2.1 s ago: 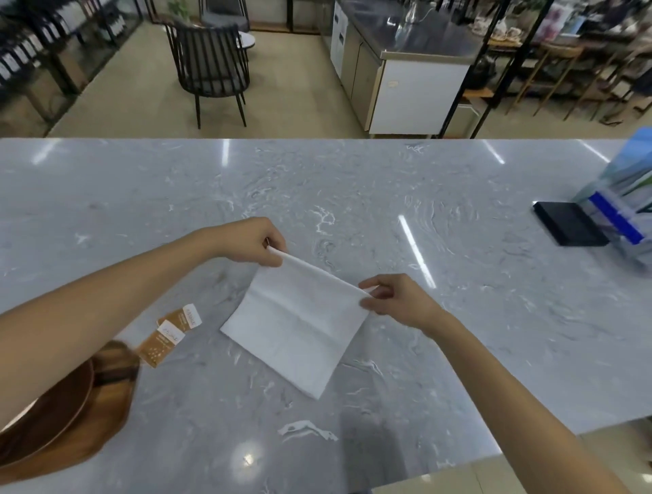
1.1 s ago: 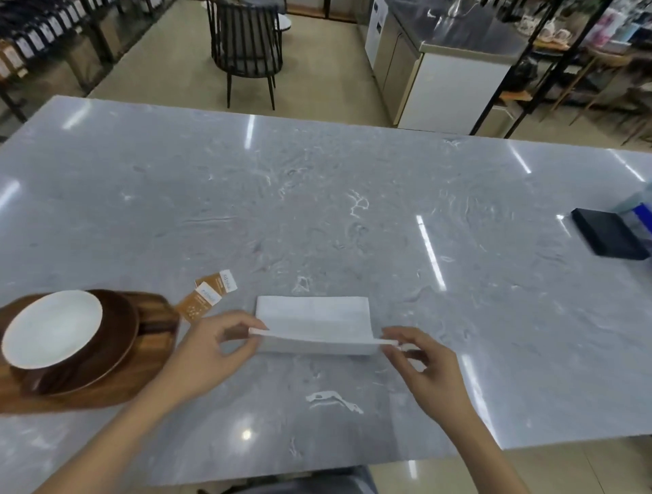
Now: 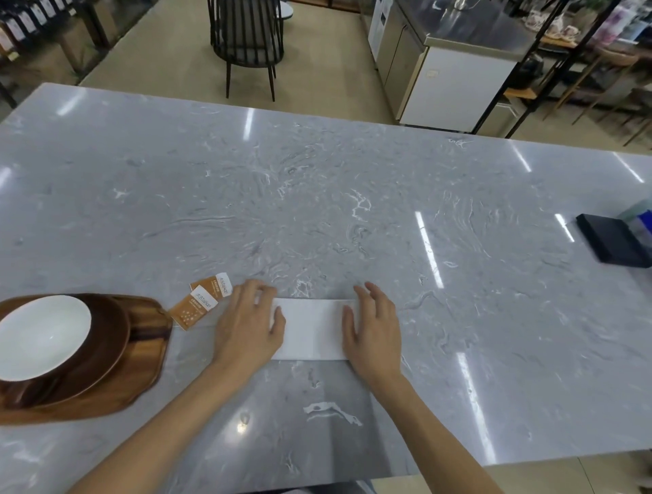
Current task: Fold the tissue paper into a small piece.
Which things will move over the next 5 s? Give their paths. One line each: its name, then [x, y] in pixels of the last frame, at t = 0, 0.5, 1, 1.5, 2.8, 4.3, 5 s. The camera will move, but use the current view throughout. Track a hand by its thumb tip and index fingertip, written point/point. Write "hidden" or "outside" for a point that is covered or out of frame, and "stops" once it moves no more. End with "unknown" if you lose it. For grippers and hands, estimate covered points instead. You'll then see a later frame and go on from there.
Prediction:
white tissue paper: [311, 329] [310, 331] [314, 328] [328, 346] [332, 347] [333, 327] [329, 329]
left hand: [276, 308]/[271, 293] [286, 326]/[285, 289] [296, 362]/[293, 321] [303, 440]/[305, 397] [296, 399]/[311, 375] [311, 321]/[301, 301] [320, 327]/[315, 291]
right hand: [349, 309]/[359, 288] [340, 318]/[351, 287] [335, 295]/[323, 268] [331, 438]/[332, 388] [358, 411]/[362, 371] [361, 329]/[362, 335] [342, 322]/[346, 291]

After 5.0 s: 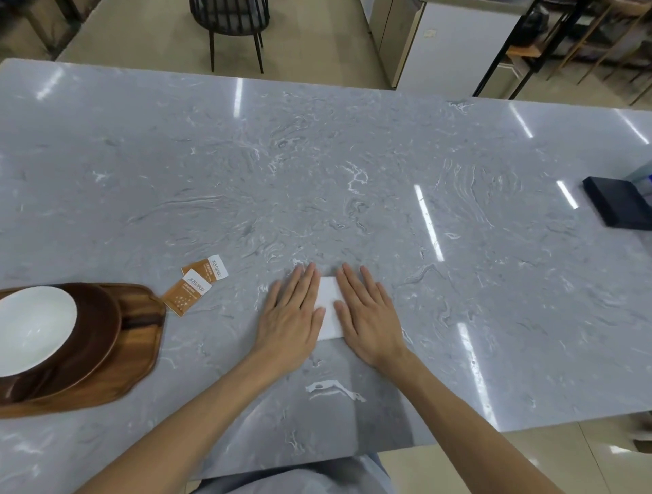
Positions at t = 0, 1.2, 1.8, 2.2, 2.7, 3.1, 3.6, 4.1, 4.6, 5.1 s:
white tissue paper: [328, 308] [329, 306] [326, 298] [326, 293] [326, 289] [317, 289] [318, 288] [312, 326] [306, 356] [283, 439]
left hand: [319, 306]/[312, 269] [306, 344]/[317, 311] [303, 313]/[310, 297] [301, 288]/[294, 302] [303, 287]/[314, 268] [305, 290]/[304, 266] [309, 291]/[306, 265] [304, 336]/[292, 327] [294, 360]/[293, 348] [277, 416]/[287, 394]
right hand: [341, 300]/[344, 268] [354, 321]/[348, 303] [349, 309]/[348, 297] [351, 291]/[353, 292] [350, 275]/[356, 270] [327, 287]/[331, 261] [331, 288]/[337, 258] [325, 323]/[323, 292] [320, 354]/[324, 319] [303, 432]/[317, 392]

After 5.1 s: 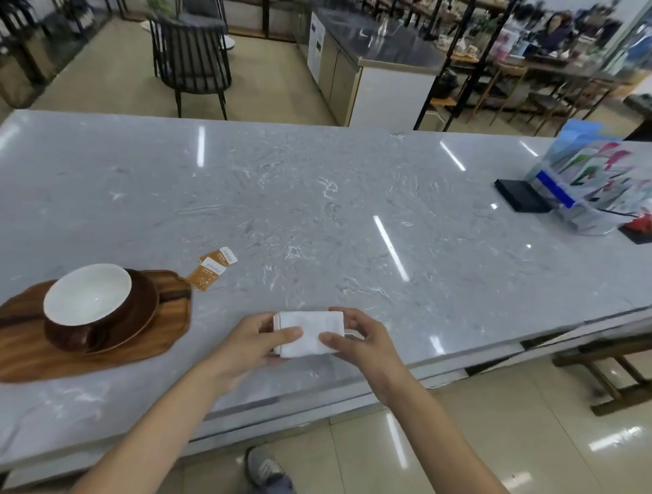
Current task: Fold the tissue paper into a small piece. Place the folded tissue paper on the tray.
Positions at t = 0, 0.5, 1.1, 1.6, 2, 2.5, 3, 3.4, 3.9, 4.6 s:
white tissue paper: [310, 333] [240, 443] [107, 462] outside outside [4, 333] [7, 329] [23, 321] stops
left hand: [301, 331]/[304, 321] [221, 440]/[230, 420] [58, 456]/[88, 427] outside outside/[0, 299] [22, 309]/[37, 294] outside/[29, 296] [19, 310]/[46, 288] outside/[30, 258] [157, 236]/[163, 228]
right hand: [321, 336]/[327, 312] [262, 441]/[266, 433] [146, 447]/[147, 431] [20, 408]/[11, 391] outside/[5, 345] [7, 364]/[17, 348] outside/[15, 348] outside/[29, 338] [5, 322]/[11, 307] [202, 263]/[231, 259]

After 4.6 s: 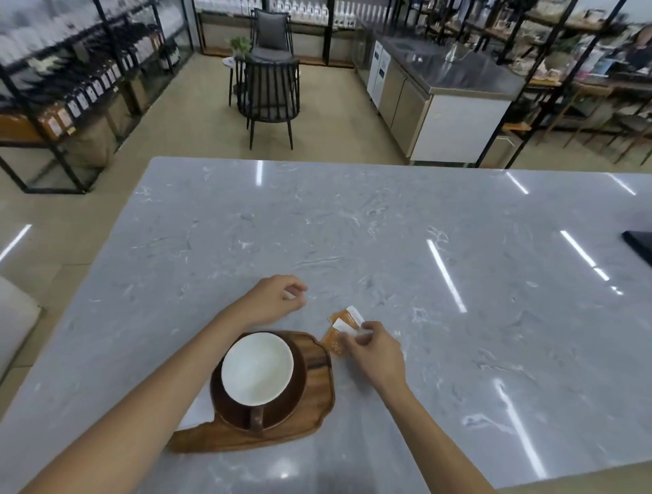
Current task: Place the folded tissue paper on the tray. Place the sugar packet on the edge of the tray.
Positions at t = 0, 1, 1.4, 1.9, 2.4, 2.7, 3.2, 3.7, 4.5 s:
orange and white sugar packet: [338, 336] [350, 300] [327, 289] [319, 296] [320, 305] [334, 312] [340, 352] [348, 378] [317, 386]
orange and white sugar packet: [348, 317] [348, 317] [348, 317] [343, 323] [363, 312] [361, 315] [355, 355] [356, 378] [322, 384]
left hand: [303, 302]/[307, 293] [350, 307]/[350, 301] [330, 291]/[329, 285] [322, 297]/[322, 288] [325, 308]/[326, 296] [341, 315]/[343, 305] [351, 367]/[346, 343] [351, 394]/[340, 384] [325, 428]/[309, 404]
right hand: [343, 332]/[363, 324] [362, 306]/[367, 286] [360, 301]/[368, 303] [340, 326]/[354, 319] [364, 311]/[364, 292] [361, 316]/[366, 285] [360, 359]/[365, 330] [363, 372]/[359, 356] [326, 372]/[325, 357]

